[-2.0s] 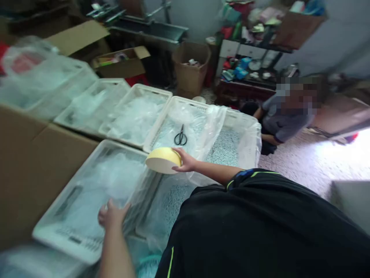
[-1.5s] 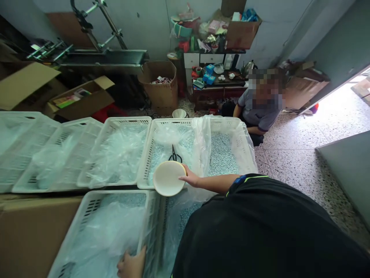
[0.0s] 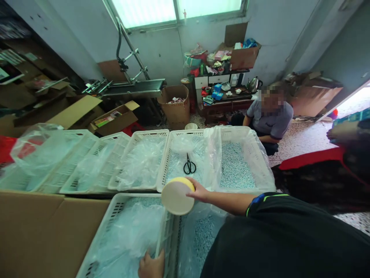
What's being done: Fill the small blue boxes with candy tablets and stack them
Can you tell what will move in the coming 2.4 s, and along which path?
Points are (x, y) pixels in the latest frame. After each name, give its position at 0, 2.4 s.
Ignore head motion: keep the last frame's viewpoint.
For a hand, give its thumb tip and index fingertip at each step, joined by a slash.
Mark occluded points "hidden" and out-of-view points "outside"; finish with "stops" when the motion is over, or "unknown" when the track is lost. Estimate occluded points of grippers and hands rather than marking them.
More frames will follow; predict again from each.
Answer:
yellow bowl: (178, 195) (210, 237)
left hand: (161, 248)/(151, 248) (216, 251)/(215, 239)
right hand: (186, 197)/(183, 180) (218, 254)/(208, 242)

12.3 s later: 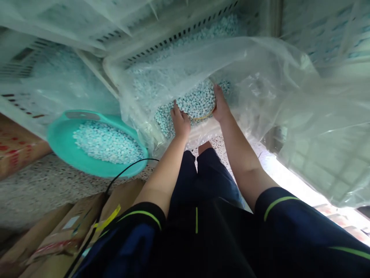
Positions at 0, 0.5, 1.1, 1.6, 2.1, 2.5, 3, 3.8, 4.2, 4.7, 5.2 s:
yellow bowl: (195, 102) (201, 105) (210, 103) (213, 116) (133, 160) (94, 164) (76, 178) (82, 164) (68, 182) (56, 184) (157, 153)
left hand: (182, 114)/(177, 102) (186, 113)/(182, 105) (190, 107)/(191, 103) (191, 131)/(191, 123) (111, 180)/(123, 166) (104, 166)/(108, 160) (111, 169)/(106, 164) (104, 175)/(97, 162) (109, 171)/(97, 160) (112, 167)/(96, 161) (154, 176)/(113, 164)
right hand: (213, 87)/(207, 86) (215, 86)/(203, 90) (223, 84)/(212, 90) (232, 96)/(215, 101) unknown

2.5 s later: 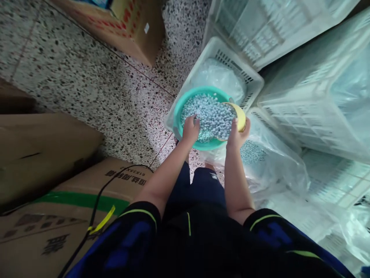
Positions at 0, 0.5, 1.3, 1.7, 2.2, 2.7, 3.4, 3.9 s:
yellow bowl: (230, 121) (225, 116) (224, 113) (225, 116) (226, 111) (263, 152) (261, 147) (248, 149)
left hand: (200, 117)/(198, 116) (198, 122)/(193, 115) (207, 124)/(202, 112) (206, 124)/(198, 109) (205, 124)/(199, 110) (241, 158)/(250, 135) (259, 150)/(268, 148) (243, 144)/(255, 144)
right hand: (235, 118)/(242, 115) (215, 125)/(233, 115) (222, 123)/(229, 115) (216, 136)/(230, 115) (217, 135)/(238, 111) (257, 165)/(277, 154) (256, 150)/(269, 147) (241, 151)/(251, 145)

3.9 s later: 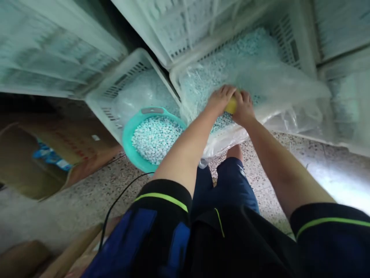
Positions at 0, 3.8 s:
yellow bowl: (231, 103) (241, 91)
clear plastic bag of candy tablets: (249, 93) (236, 73)
left hand: (222, 106)/(233, 88) (207, 79)/(205, 70)
right hand: (232, 111)/(233, 92) (256, 39)/(250, 50)

